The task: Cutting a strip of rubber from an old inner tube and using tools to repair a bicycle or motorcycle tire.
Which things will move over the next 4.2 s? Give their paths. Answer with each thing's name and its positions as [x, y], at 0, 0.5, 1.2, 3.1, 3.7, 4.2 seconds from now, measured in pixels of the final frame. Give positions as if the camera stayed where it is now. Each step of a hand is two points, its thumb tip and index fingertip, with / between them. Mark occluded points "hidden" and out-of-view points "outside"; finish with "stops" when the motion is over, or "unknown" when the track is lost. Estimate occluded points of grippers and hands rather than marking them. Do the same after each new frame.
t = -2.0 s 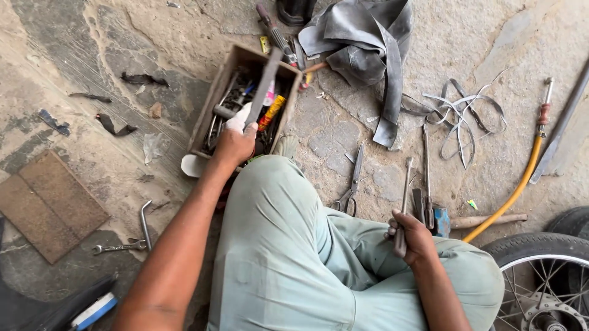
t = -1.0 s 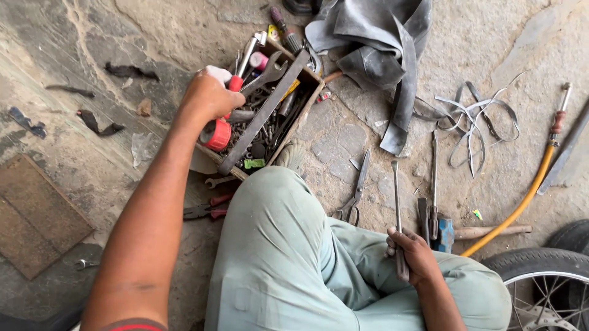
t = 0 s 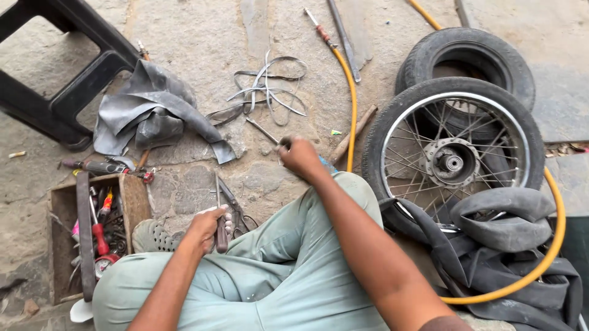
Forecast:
brown-handled tire lever with bent tip: [220, 216] [211, 206] [218, 210] [217, 204] [214, 201] [206, 201]
dark-handled tire lever with flat tip: [276, 142] [283, 160] [233, 193] [228, 190] [224, 188] [194, 195]
left hand: [224, 212]/[227, 210] [221, 205]/[224, 204] [223, 210]/[233, 202] [229, 207]/[231, 210] [225, 209]/[229, 207] [215, 209]/[215, 206]
right hand: [279, 153]/[282, 149] [294, 171]/[298, 169] [238, 269]/[240, 251] unknown

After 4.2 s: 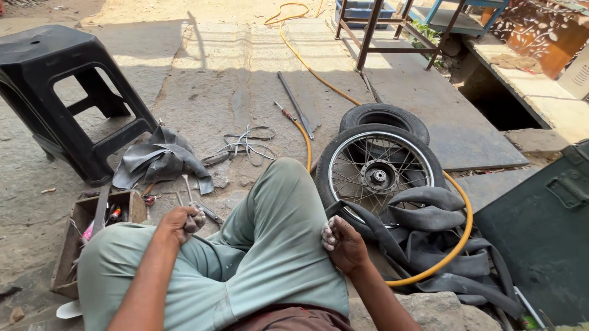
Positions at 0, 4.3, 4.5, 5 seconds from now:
brown-handled tire lever with bent tip: [191, 204] hidden hidden [253, 139]
dark-handled tire lever with flat tip: [182, 208] hidden hidden [260, 136]
right hand: [337, 217]/[332, 224] [323, 144]/[320, 145] [322, 145]/[319, 146] [304, 134]/[302, 139]

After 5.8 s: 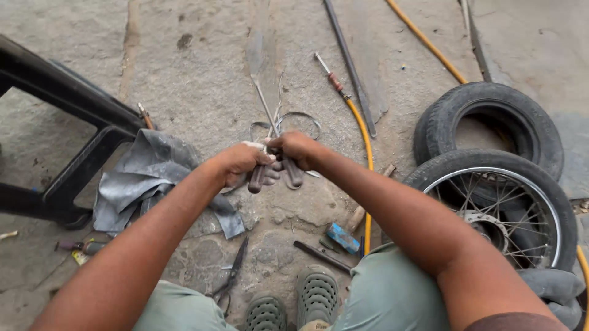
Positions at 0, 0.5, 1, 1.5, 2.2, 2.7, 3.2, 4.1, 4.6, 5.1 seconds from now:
brown-handled tire lever with bent tip: [266, 147] [214, 176] [166, 207] [297, 174] [335, 157] [352, 161] [348, 206] [349, 169] [330, 179] [321, 188]
dark-handled tire lever with flat tip: [278, 138] [303, 182] [248, 189] [285, 154] [329, 142] [342, 141] [340, 217] [347, 177] [329, 188] [317, 196]
tangle of thin rubber strips: [288, 126] [288, 126] [288, 126] [288, 126] [287, 145] [275, 111] [271, 122] [254, 162] stops
cut-open grey inner tube piece: [152, 179] [152, 179] [152, 179] [152, 179] [152, 179] [152, 179] [152, 179] [152, 179] [215, 158] [277, 137]
left hand: [271, 161]/[273, 163] [194, 172]/[194, 168] [181, 210]/[180, 212] [262, 164]/[258, 152] [273, 156]/[274, 157] [274, 81]/[273, 76] unknown
right hand: [269, 144]/[268, 150] [326, 175]/[327, 174] [274, 176]/[286, 179] [295, 163]/[301, 164] [336, 154]/[342, 158] [345, 150]/[352, 155] [360, 203]/[361, 202] [367, 166]/[370, 169] [351, 171]/[353, 172] [347, 183]/[350, 184]

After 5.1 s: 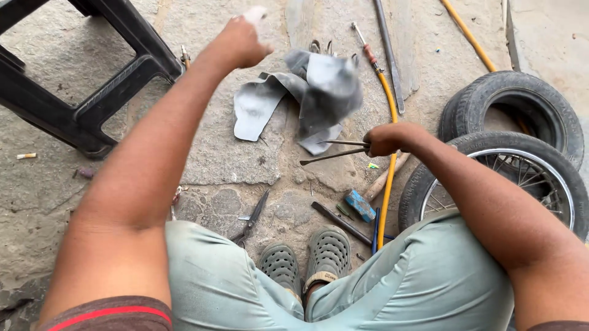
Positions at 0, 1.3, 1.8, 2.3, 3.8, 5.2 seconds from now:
brown-handled tire lever with bent tip: [361, 143] [362, 141] [369, 142] [346, 158] [440, 229] hidden
dark-handled tire lever with flat tip: [354, 152] [356, 148] [365, 148] [351, 149] [432, 204] hidden
right hand: [375, 152]/[377, 154] [374, 146]/[377, 147] [376, 146]/[374, 145] [359, 160]/[355, 161] outside unknown

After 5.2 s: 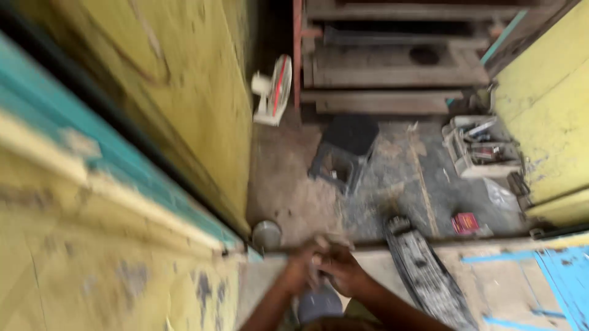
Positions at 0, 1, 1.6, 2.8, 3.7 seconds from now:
white table fan with red rim: [273, 90] [273, 90] [282, 111] [287, 125] [338, 159]
left hand: [315, 238]/[324, 239] [266, 32]/[270, 36] [267, 83]/[265, 90] [287, 96]/[285, 99] [346, 132]/[344, 134]
right hand: [319, 256]/[313, 262] [313, 19]/[309, 18] outside outside outside

